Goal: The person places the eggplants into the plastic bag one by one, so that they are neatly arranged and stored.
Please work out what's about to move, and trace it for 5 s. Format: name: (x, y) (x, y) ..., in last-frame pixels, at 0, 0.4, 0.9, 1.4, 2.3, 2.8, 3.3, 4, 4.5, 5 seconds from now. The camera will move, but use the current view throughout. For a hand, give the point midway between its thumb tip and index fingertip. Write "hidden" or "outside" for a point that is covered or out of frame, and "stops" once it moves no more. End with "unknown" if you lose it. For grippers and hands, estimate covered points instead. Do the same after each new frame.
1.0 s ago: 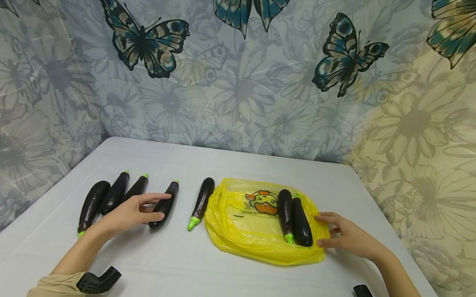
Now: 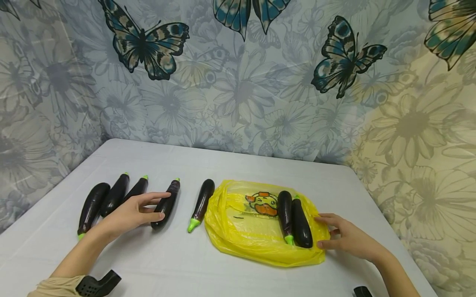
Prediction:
dark purple eggplant: (166, 206) (167, 205) (168, 206) (168, 206) (186, 201) (222, 202) (247, 209) (266, 206) (271, 215) (274, 219)
left hand: (173, 204) (173, 203) (174, 205) (174, 205) (191, 202) (229, 206) (256, 211) (276, 205) (283, 212) (282, 215)

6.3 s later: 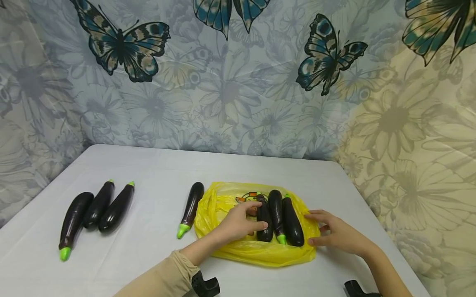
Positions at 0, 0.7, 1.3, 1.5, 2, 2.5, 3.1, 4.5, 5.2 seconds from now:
left hand: (272, 215) (272, 215) (270, 211) (269, 207) (246, 187) (212, 173) (195, 182) (202, 196) (201, 197)

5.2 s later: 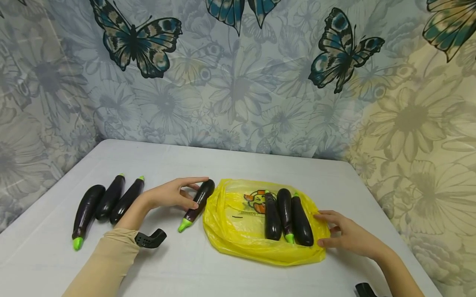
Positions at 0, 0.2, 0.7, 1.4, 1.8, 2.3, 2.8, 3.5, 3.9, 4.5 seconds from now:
dark purple eggplant: (199, 203) (197, 204) (196, 201) (197, 201) (197, 202) (197, 202) (197, 202) (198, 201) (199, 192) (205, 187)
left hand: (209, 193) (208, 195) (207, 192) (207, 192) (207, 193) (208, 193) (207, 193) (207, 191) (206, 181) (212, 175)

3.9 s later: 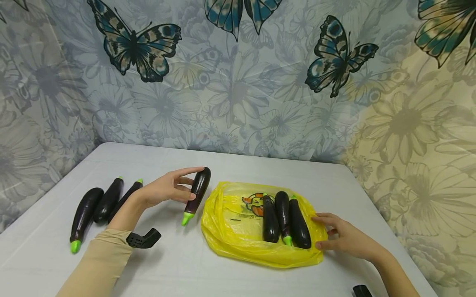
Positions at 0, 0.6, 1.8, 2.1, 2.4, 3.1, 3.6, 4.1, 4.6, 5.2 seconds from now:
dark purple eggplant: (197, 194) (203, 188) (222, 192) (226, 196) (229, 200) (241, 209) (256, 214) stops
left hand: (204, 183) (211, 177) (229, 181) (233, 185) (237, 189) (249, 198) (265, 203) (265, 207) stops

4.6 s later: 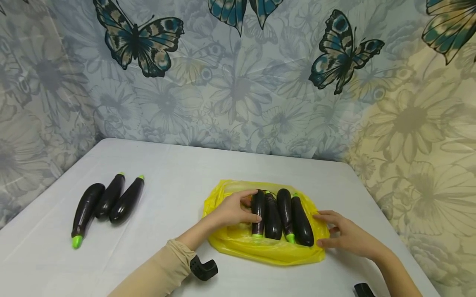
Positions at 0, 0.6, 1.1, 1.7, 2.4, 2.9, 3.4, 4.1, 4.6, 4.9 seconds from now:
left hand: (266, 205) (266, 205) (265, 205) (265, 205) (265, 205) (265, 205) (265, 205) (263, 202) (229, 199) (201, 195)

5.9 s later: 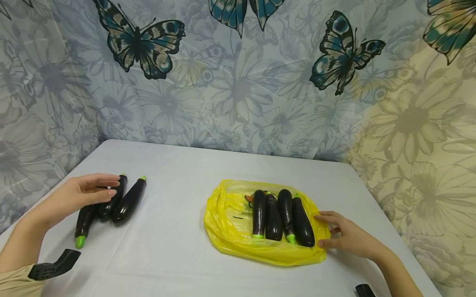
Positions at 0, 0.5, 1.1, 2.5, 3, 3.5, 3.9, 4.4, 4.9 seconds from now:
dark purple eggplant: (130, 200) (134, 202) (140, 205) (159, 204) stops
dark purple eggplant: (112, 199) (115, 199) (119, 198) (127, 188) stops
left hand: (120, 186) (136, 192) (142, 196) (165, 200) stops

